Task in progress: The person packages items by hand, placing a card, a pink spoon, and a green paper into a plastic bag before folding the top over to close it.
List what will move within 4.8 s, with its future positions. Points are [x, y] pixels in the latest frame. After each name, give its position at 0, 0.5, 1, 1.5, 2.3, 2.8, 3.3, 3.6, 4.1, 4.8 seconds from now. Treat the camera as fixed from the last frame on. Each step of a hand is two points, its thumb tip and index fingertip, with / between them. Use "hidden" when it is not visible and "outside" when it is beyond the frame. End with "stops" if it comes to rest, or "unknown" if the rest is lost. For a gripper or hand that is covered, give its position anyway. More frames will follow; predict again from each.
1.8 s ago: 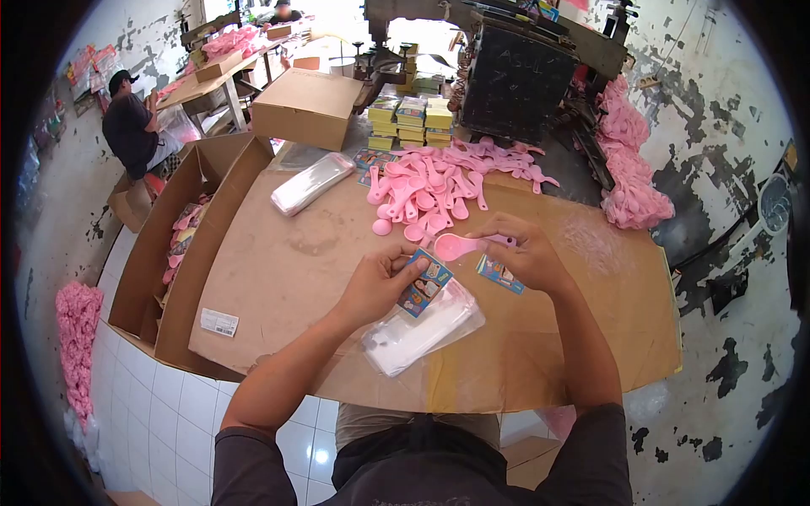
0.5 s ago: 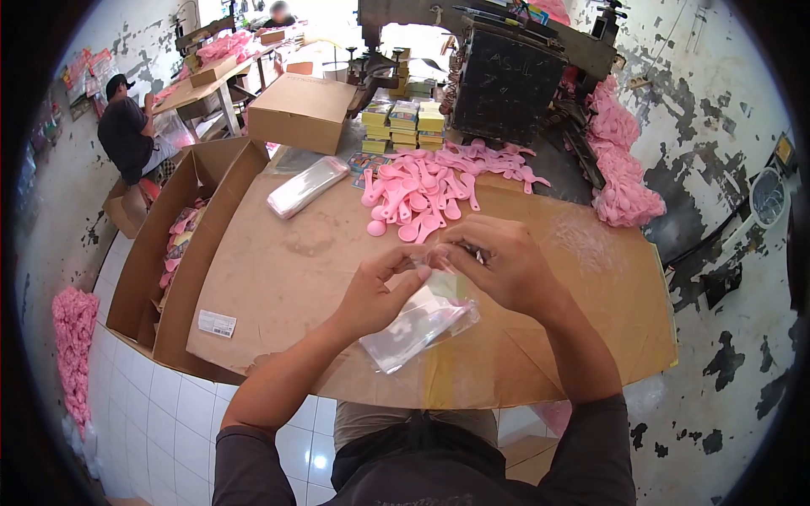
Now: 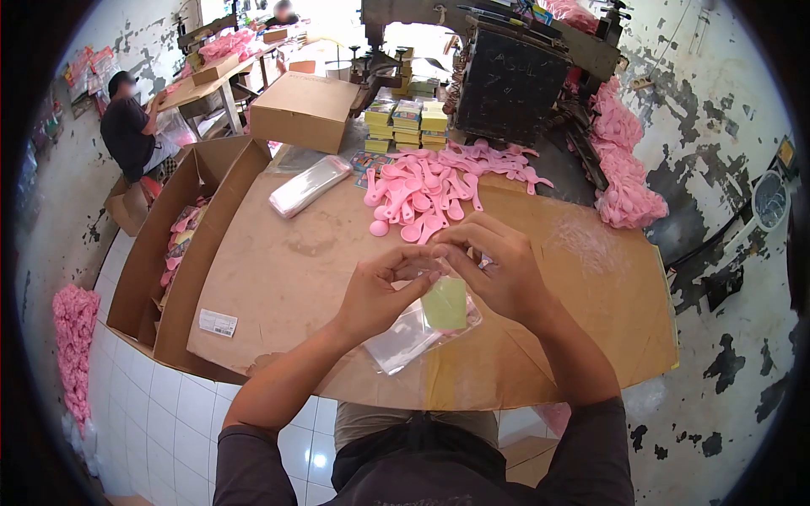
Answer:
blue picture card with green back: [444, 305] [436, 306] [436, 311] [436, 300] [442, 294] [443, 298] [444, 297] [442, 286] [324, 170] hidden
pink plastic spoon: [438, 301] [433, 338] [427, 337] [437, 330] [444, 328] [445, 332] [446, 331] [443, 319] [357, 185] hidden
clear plastic bag: [444, 299] [436, 300] [436, 304] [437, 296] [442, 295] [443, 300] [444, 300] [442, 290] [327, 172] hidden
blue picture card with green back: [485, 261] [485, 261] [485, 261] [485, 261] [485, 261] [485, 261] [485, 261] [485, 261] [485, 261] [506, 263]
left hand: [433, 273]/[440, 252] [428, 272]/[434, 244] [432, 284]/[436, 250] [426, 270]/[427, 243] [424, 267]/[432, 257] [423, 267]/[433, 264] [427, 273]/[435, 264] [423, 264]/[431, 248] [313, 194]/[316, 183] [435, 304]/[425, 285]
right hand: [445, 251]/[445, 240] [456, 244]/[456, 229] [473, 231]/[478, 229] [584, 233]/[588, 210] [462, 267]/[453, 258] [465, 272]/[456, 267] [463, 274]/[455, 260] [460, 293]/[450, 277] [497, 257]/[488, 236] [513, 261]/[516, 251]

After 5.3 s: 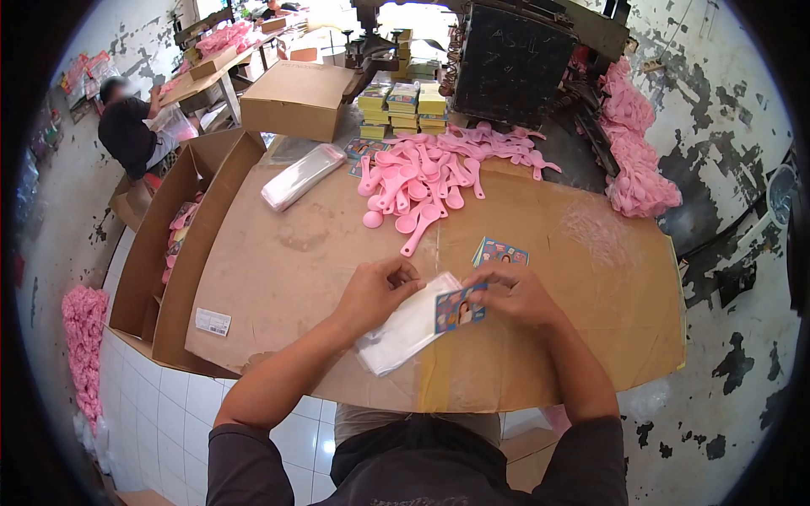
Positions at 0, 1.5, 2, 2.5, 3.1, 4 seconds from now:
blue picture card with green back: [461, 307] [424, 282] [385, 255] [369, 265] [389, 289] [385, 326]
pink plastic spoon: [420, 230] [420, 230] [420, 230] [420, 230] [422, 213] [419, 273]
clear plastic bag: [408, 321] [417, 290] [412, 253] [389, 256] [405, 270] [405, 302]
left hand: [421, 287]/[415, 283] [428, 286]/[430, 261] [405, 258]/[405, 234] [380, 231]/[381, 219] [400, 249]/[404, 229] [414, 263]/[426, 253]
right hand: [474, 295]/[469, 284] [467, 253]/[466, 242] [443, 225]/[432, 217] [425, 245]/[414, 233] [432, 248]/[426, 228] [446, 237]/[432, 236]

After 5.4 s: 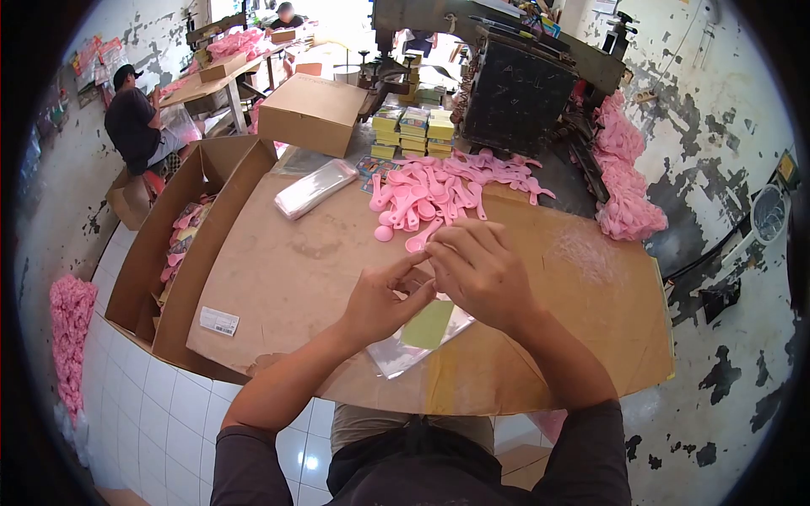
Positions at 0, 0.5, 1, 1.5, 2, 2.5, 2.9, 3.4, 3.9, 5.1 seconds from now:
blue picture card with green back: [428, 323] [425, 315] [433, 306] [444, 308] [444, 311] [448, 312] [449, 314] [448, 305] [453, 284] [462, 286]
pink plastic spoon: hidden hidden [441, 328] [450, 273] [456, 273] [464, 275] [464, 276] [461, 271] [466, 249] [474, 251]
clear plastic bag: [428, 316] [425, 310] [433, 302] [444, 305] [444, 308] [448, 311] [449, 313] [448, 304] [453, 285] [460, 286]
left hand: [435, 287]/[432, 251] [429, 278]/[433, 256] [431, 270]/[432, 257] [433, 277]/[439, 265] [428, 278]/[437, 265] [419, 266]/[436, 273] [435, 285]/[442, 275] [432, 279]/[437, 265] [433, 279]/[433, 274] [431, 279]/[430, 273]
right hand: [441, 266]/[442, 252] [567, 245]/[558, 250] [513, 273]/[511, 245] [457, 282]/[448, 268] [466, 276]/[457, 269] [472, 281]/[461, 278] [467, 285]/[461, 278] [459, 292]/[450, 269] [467, 279]/[463, 252] [474, 278]/[465, 251]

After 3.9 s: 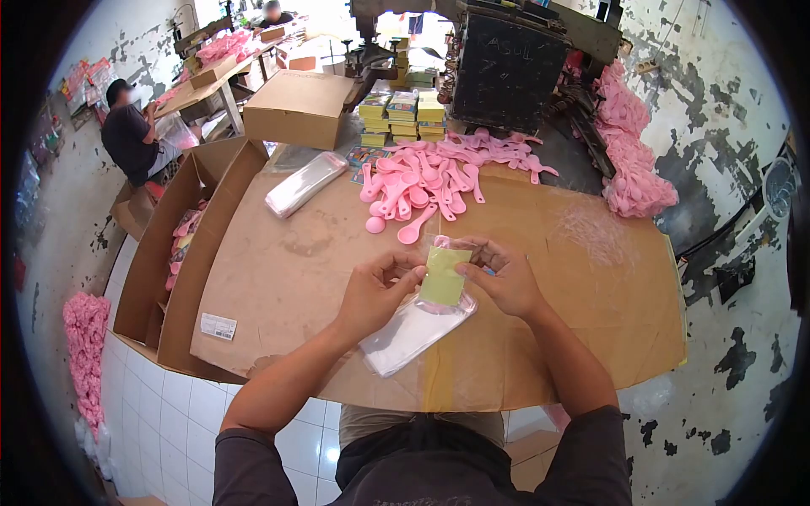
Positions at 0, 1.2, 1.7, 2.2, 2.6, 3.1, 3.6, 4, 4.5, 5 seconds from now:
blue picture card with green back: [444, 276] [453, 278] [399, 239] hidden hidden hidden hidden hidden hidden hidden
pink plastic spoon: [442, 243] [449, 244] [388, 201] hidden hidden hidden hidden hidden hidden hidden
clear plastic bag: [444, 277] [452, 278] [399, 239] hidden hidden hidden hidden hidden hidden hidden
blue picture card with green back: [492, 270] [492, 270] [492, 270] [492, 270] [508, 258] [470, 269] [470, 255] [468, 266] [454, 274] [410, 283]
clear plastic bag: hidden hidden [417, 325] [417, 325] [417, 325] [422, 270] [417, 287] [418, 304] [420, 302] [424, 282]
left hand: [422, 272]/[423, 266] [419, 272]/[420, 266] [374, 233]/[381, 233] [372, 232]/[371, 219] [425, 293]/[415, 283] [422, 274]/[421, 260] [425, 280]/[421, 263] [429, 286]/[430, 275] [429, 281]/[431, 281] [424, 273]/[426, 271]
right hand: [460, 270]/[454, 240] [466, 269]/[456, 240] [476, 255]/[468, 230] [514, 262]/[515, 237] [517, 247]/[520, 238] [477, 261]/[470, 250] [484, 247]/[478, 232] [480, 255]/[472, 243] [474, 262]/[464, 250] [451, 267]/[446, 258]

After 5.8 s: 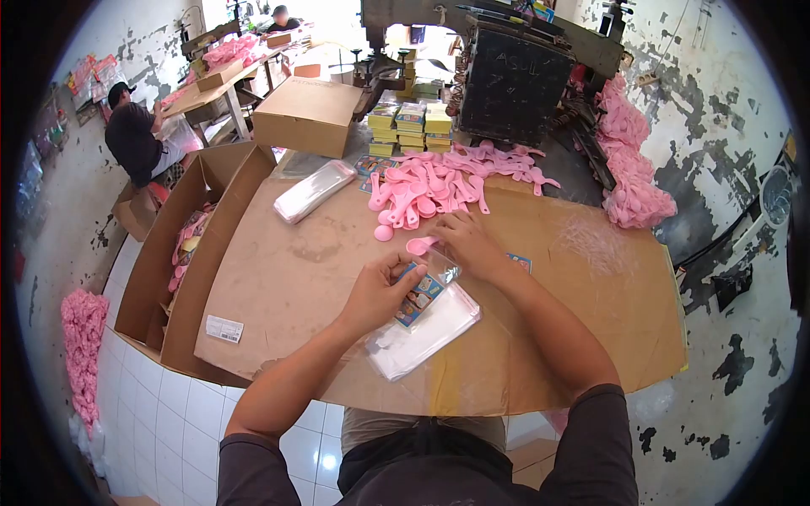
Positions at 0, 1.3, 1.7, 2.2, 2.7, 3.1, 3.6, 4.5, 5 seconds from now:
blue picture card with green back: [416, 295] [417, 307] [418, 331] [436, 324] [426, 315] [426, 325] [425, 315] [435, 304] [446, 306]
pink plastic spoon: [428, 242] [461, 265] [418, 318] [439, 304] hidden hidden hidden hidden [444, 273]
clear plastic bag: [423, 288] [421, 303] [420, 326] [435, 313] [426, 309] [425, 320] [424, 309] [435, 304] [446, 304]
left hand: [424, 269]/[426, 269] [429, 278]/[433, 271] [436, 288]/[446, 288] [430, 289]/[439, 264] [437, 286]/[441, 258] [433, 292]/[428, 253] [429, 280]/[434, 254] [428, 272]/[433, 256] [431, 275]/[436, 270]
right hand: [444, 248]/[432, 233] [471, 255]/[472, 251] [445, 284]/[408, 271] [455, 271]/[451, 265] [450, 259]/[448, 243] [437, 266]/[435, 248] [562, 231]/[557, 232] [449, 281]/[441, 259] [461, 275]/[455, 266]

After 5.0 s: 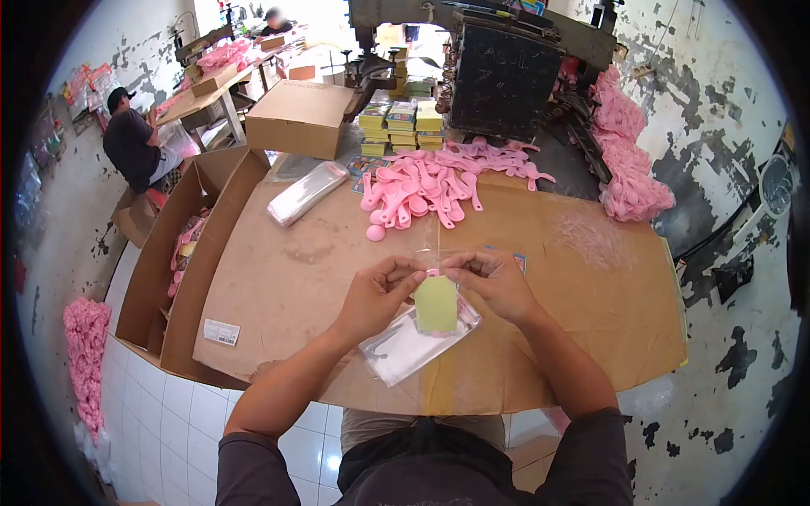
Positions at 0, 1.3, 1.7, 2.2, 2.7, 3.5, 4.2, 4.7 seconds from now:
blue picture card with green back: [437, 305] [439, 305] [434, 298] [315, 195] hidden hidden hidden hidden
pink plastic spoon: [433, 272] [436, 338] [437, 332] [354, 215] hidden hidden hidden hidden
clear plastic bag: [437, 304] [439, 307] [434, 300] [315, 197] hidden hidden hidden hidden
blue picture card with green back: [515, 262] [515, 262] [515, 262] [515, 262] [499, 268] [454, 301] [468, 264] [454, 283]
clear plastic bag: hidden hidden hidden [420, 334] [420, 334] [414, 327] [417, 291] [427, 304]
left hand: [420, 275]/[426, 269] [417, 278]/[428, 266] [413, 276]/[422, 260] [304, 207]/[310, 199] [432, 308]/[424, 285] [424, 295]/[419, 288] [425, 285]/[417, 260] [429, 293]/[427, 264]
right hand: [451, 273]/[445, 265] [459, 273]/[448, 260] [451, 296]/[440, 266] [487, 261]/[483, 240] [510, 270]/[513, 250] [470, 300]/[463, 293] [489, 270]/[488, 254] [480, 281]/[475, 268]

